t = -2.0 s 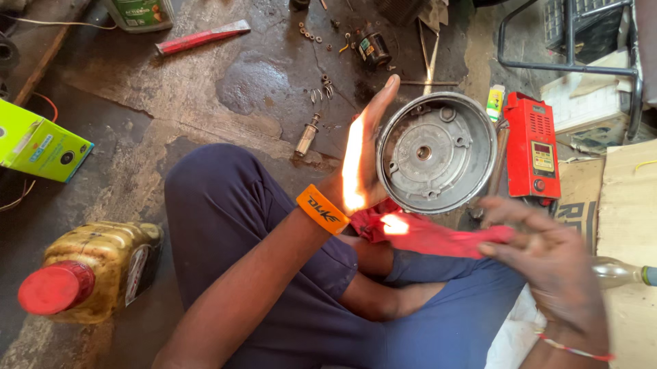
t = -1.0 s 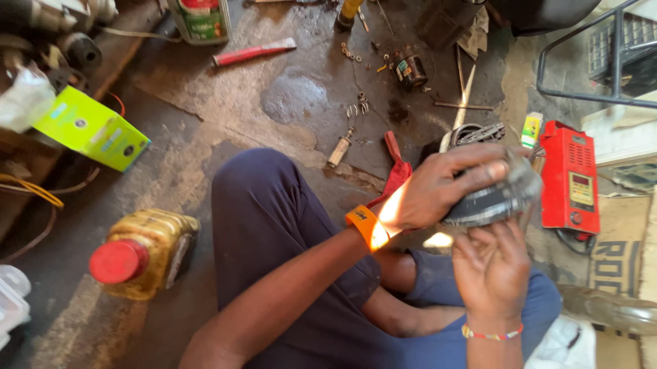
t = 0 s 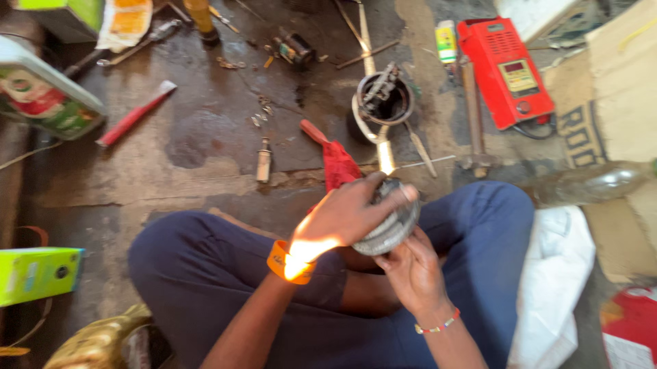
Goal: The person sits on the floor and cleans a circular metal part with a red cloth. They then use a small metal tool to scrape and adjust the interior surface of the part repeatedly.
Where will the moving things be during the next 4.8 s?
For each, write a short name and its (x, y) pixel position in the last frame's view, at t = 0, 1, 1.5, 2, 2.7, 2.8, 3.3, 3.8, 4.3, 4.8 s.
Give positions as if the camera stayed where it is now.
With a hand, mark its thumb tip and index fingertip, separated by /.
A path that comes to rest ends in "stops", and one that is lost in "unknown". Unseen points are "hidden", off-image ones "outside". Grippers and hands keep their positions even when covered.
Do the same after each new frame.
round metal end cover: (389, 220) (367, 184) (364, 184) (374, 174) (323, 156) (329, 157) (343, 163) (350, 189) (395, 202) (402, 202)
red cloth: (340, 167) (410, 193) (397, 179) (430, 184) (422, 175) (413, 172) (424, 182) (333, 222) (365, 168) (365, 168)
left hand: (410, 194)/(386, 186) (350, 132)/(378, 143) (356, 142)/(380, 162) (370, 160)/(376, 132) (302, 116)/(337, 121) (306, 120)/(344, 125) (317, 121)/(362, 133) (345, 142)/(378, 151) (395, 192)/(388, 185) (384, 169)/(372, 149)
right hand: (406, 230)/(396, 219) (429, 190)/(414, 191) (402, 187)/(401, 169) (406, 166)/(407, 169) (489, 169)/(518, 168) (473, 162)/(500, 163) (450, 152)/(469, 152) (368, 185)/(377, 178) (480, 215)/(443, 179) (517, 221)/(456, 187)

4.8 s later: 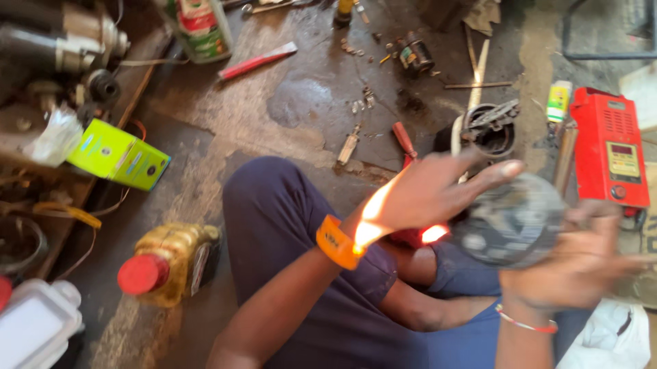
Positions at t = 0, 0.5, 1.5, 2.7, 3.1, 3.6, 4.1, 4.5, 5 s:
round metal end cover: (510, 220) (484, 222) (458, 218) (428, 220) (424, 222) (423, 225) (421, 230) (420, 235) (414, 234)
left hand: (517, 181)/(489, 163) (526, 190)/(522, 156) (478, 162)/(469, 164) (479, 154)/(471, 158) (480, 144)/(497, 169) (468, 182)/(466, 170) (453, 201)/(454, 185) (509, 180)/(523, 200) (458, 201)/(461, 173)
right hand: (647, 275)/(569, 225) (627, 250)/(549, 213) (556, 222)/(503, 206) (505, 211)/(465, 195) (499, 215)/(458, 194) (497, 208)/(450, 192) (497, 210)/(447, 195) (476, 216)/(458, 190) (482, 208)/(427, 187)

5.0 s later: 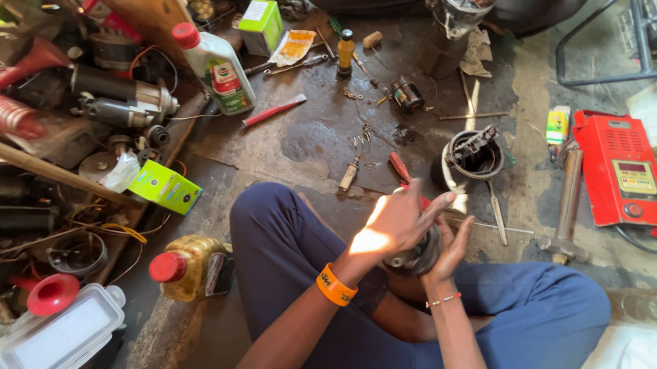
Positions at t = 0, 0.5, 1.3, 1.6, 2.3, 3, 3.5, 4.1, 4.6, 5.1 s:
round metal end cover: (414, 249) (413, 242) (410, 242) (415, 255) (411, 242) (411, 231) (430, 235) (342, 130) (342, 152) (366, 148)
left hand: (440, 210)/(444, 186) (428, 172)/(411, 196) (432, 195)/(430, 183) (468, 201)/(450, 214) (444, 201)/(412, 201) (431, 228)/(416, 208) (448, 249)/(442, 215) (342, 110)/(332, 114) (309, 134)/(316, 140) (316, 146)/(330, 149)
right hand: (475, 221)/(425, 204) (487, 228)/(439, 215) (485, 225)/(434, 206) (480, 227)/(430, 205) (472, 224)/(425, 206) (470, 217)/(420, 201) (491, 224)/(447, 214) (404, 131)/(405, 124) (328, 21)/(339, 21) (337, 22)/(336, 21)

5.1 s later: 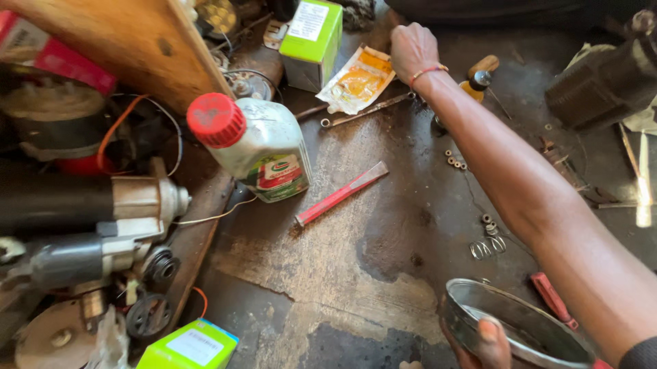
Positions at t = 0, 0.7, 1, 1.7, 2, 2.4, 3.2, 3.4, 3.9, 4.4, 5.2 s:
round metal end cover: (515, 328) outside outside outside outside outside outside outside outside outside outside
left hand: (420, 306)/(427, 288) outside outside outside outside outside outside outside outside outside outside
right hand: (400, 45)/(399, 43) outside outside outside outside outside outside outside outside outside outside

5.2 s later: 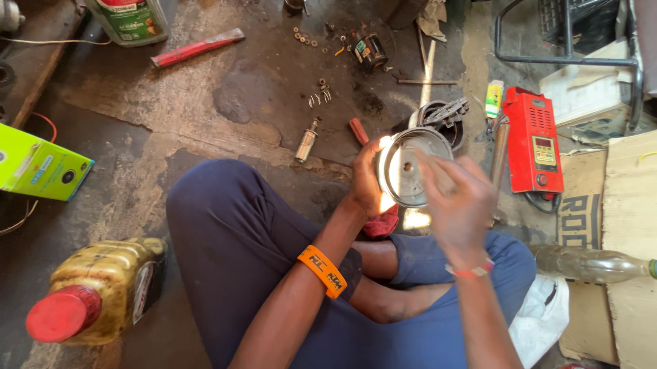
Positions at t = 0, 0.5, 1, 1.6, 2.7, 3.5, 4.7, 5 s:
round metal end cover: (416, 167) (408, 187) (408, 182) (416, 187) (414, 194) (414, 214) (380, 186) (375, 181)
small flat gray abrasive piece: (419, 159) (413, 181) (414, 177) (485, 208) (417, 187) hidden hidden hidden
left hand: (379, 138)/(407, 136) (397, 160)/(405, 171) (388, 152)/(404, 157) (398, 155)/(420, 163) (405, 164)/(409, 179) (411, 187)/(416, 208) (352, 176)/(370, 170) (348, 172)/(369, 168)
right hand: (426, 168)/(435, 158) (407, 177)/(403, 167) (413, 177)/(412, 165) (510, 217)/(497, 204) (408, 185)/(410, 175) (413, 210)/(412, 200) (379, 191)/(377, 187) (369, 188)/(370, 184)

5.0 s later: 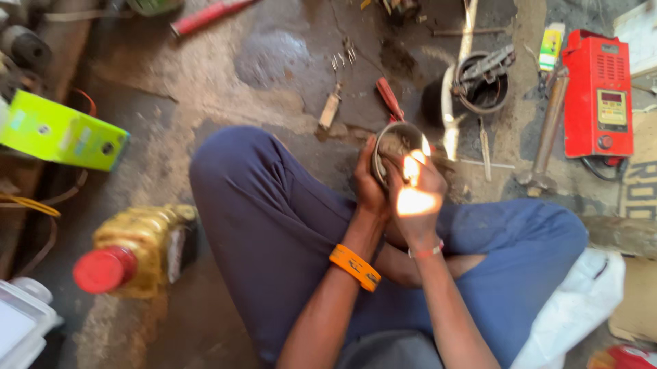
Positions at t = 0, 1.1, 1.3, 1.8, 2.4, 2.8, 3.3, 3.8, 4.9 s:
right hand: (392, 162)/(393, 158) (393, 159)/(396, 154) (396, 152)/(396, 146) (391, 157)/(392, 150) (403, 170)/(398, 174) (396, 156)/(394, 145) (393, 153)/(392, 148) (402, 147)/(399, 142) (408, 146)/(415, 140)

